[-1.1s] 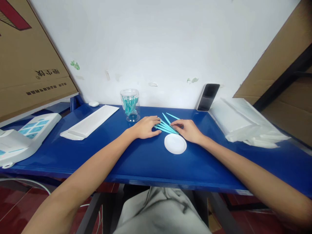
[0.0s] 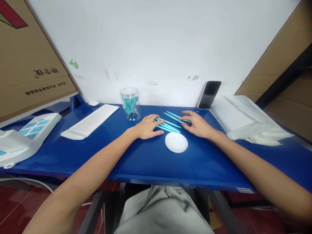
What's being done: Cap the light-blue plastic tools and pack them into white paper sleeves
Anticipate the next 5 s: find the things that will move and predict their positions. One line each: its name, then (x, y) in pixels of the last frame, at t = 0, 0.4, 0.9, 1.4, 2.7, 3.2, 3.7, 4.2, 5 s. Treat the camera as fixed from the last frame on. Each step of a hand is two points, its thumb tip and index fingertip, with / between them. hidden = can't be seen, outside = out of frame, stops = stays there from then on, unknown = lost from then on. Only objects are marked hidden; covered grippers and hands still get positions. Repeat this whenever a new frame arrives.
clear plastic jar: (131, 104) (131, 104) (131, 104) (131, 104) (131, 104) (131, 104) (131, 104) (135, 104) (137, 104)
left hand: (164, 132)/(166, 121) (163, 128)/(164, 116) (161, 123)/(161, 116) (160, 123)/(161, 118) (154, 115)/(154, 118) (122, 94)/(121, 100) (113, 93)/(119, 93) (140, 111)/(133, 100) (141, 111)/(134, 102)
right hand: (183, 124)/(179, 120) (185, 123)/(180, 123) (187, 122)/(182, 122) (188, 121)/(182, 118) (167, 111)/(163, 112) (181, 117)/(186, 118) (172, 112)/(170, 115) (172, 121)/(171, 121) (165, 113)/(164, 115)

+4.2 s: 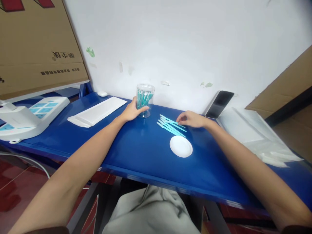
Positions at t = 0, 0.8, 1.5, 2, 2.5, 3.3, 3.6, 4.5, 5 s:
clear plastic jar: (145, 101) (146, 101) (152, 102) (156, 108) (158, 112) (157, 105) (157, 105) (150, 98) (143, 99)
left hand: (148, 108)/(142, 97) (149, 109)/(143, 99) (154, 114)/(148, 98) (153, 118)/(153, 98) (155, 119)/(157, 103) (155, 117)/(152, 96) (155, 117)/(152, 96) (152, 112)/(145, 93) (148, 105)/(138, 105)
right hand: (178, 124)/(177, 124) (171, 115)/(170, 117) (175, 100)/(174, 103) (170, 111)/(163, 109) (162, 119)/(163, 120) (173, 99)/(169, 100) (176, 98)/(173, 99) (189, 87)/(188, 88) (192, 118)/(193, 118)

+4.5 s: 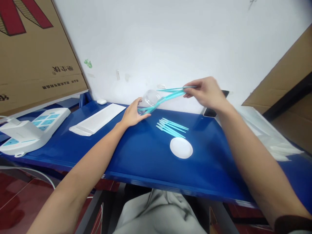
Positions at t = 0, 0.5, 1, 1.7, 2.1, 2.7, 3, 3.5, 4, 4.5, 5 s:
clear plastic jar: (148, 103) (142, 104) stops
left hand: (151, 115)/(143, 98) (146, 110)/(137, 110) (156, 116)/(149, 123) (169, 116)/(168, 117) (169, 115)/(169, 116) (170, 110)/(170, 112) (175, 113)/(175, 108) (177, 113)/(174, 113) (186, 112)/(180, 113) (175, 116)/(175, 115) (164, 133)/(165, 118)
right hand: (184, 90)/(183, 90) (191, 119)/(192, 118) (187, 120)/(184, 120) (191, 121)/(186, 120) (190, 121)/(186, 120) (188, 120)/(188, 116) (186, 119)/(187, 116) (187, 120)/(185, 119) (192, 112)/(190, 112) (185, 102)/(182, 104) (178, 118)/(175, 112)

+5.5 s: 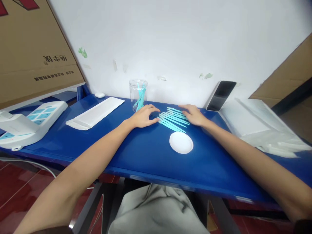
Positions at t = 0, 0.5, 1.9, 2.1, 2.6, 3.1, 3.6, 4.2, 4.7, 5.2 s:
clear plastic jar: (138, 96) (138, 96) (138, 96) (138, 96) (138, 96) (138, 96) (138, 96) (138, 96) (147, 99) (171, 113)
white round lid: (181, 142) (181, 142) (181, 142) (181, 142) (181, 142) (181, 142) (181, 142) (180, 144) (170, 100) (181, 83)
left hand: (160, 121)/(161, 113) (162, 121)/(162, 121) (164, 119)/(166, 118) (163, 118)/(165, 115) (163, 118)/(165, 115) (164, 116)/(165, 113) (145, 100)/(144, 108) (142, 97)/(125, 84) (153, 102)/(144, 89) (170, 114)/(172, 100)

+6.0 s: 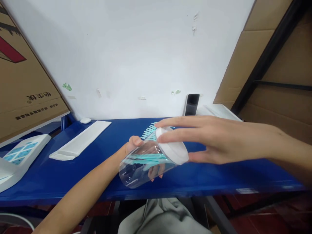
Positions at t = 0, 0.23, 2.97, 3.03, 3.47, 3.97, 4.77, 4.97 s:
clear plastic jar: (149, 161) (164, 147) (233, 105) stops
white round lid: (173, 146) (179, 130) (236, 98) stops
white paper sleeve: (82, 140) (82, 140) (82, 140) (82, 140) (82, 140) (82, 140) (118, 140) (117, 139)
left hand: (143, 142)/(165, 168) (168, 152)/(174, 133) unknown
right hand: (188, 161)/(158, 141) (172, 132)/(168, 125) (168, 130)/(166, 131) (169, 129)/(166, 130) (173, 131)/(170, 132) (159, 141)/(160, 124) (161, 139)/(156, 133) (161, 140)/(154, 136)

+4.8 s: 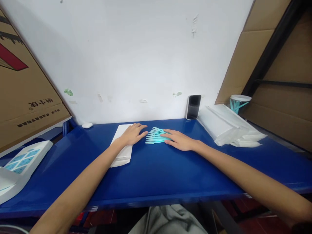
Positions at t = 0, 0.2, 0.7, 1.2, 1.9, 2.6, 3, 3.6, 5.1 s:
bunch of light-blue plastic tools: (158, 136) (156, 139) (157, 141) (160, 142) (168, 131) (163, 142) (164, 143) (174, 134) (170, 139)
white paper sleeve: (122, 144) (121, 144) (121, 144) (121, 144) (121, 144) (121, 144) (121, 144) (121, 146) (134, 137)
left hand: (149, 132)/(147, 127) (157, 151)/(158, 130) (158, 147)/(157, 140) (159, 146)/(156, 144) (155, 141)/(158, 127) (170, 137)/(174, 131) (170, 138)/(175, 131) (137, 130)/(137, 127) (149, 140)/(149, 130)
right hand: (165, 142)/(160, 135) (165, 143)/(158, 139) (164, 145)/(156, 139) (166, 146)/(164, 145) (160, 137)/(168, 141) (158, 150)/(160, 155) (160, 152)/(161, 152) (162, 135)/(170, 143) (173, 139)/(174, 141)

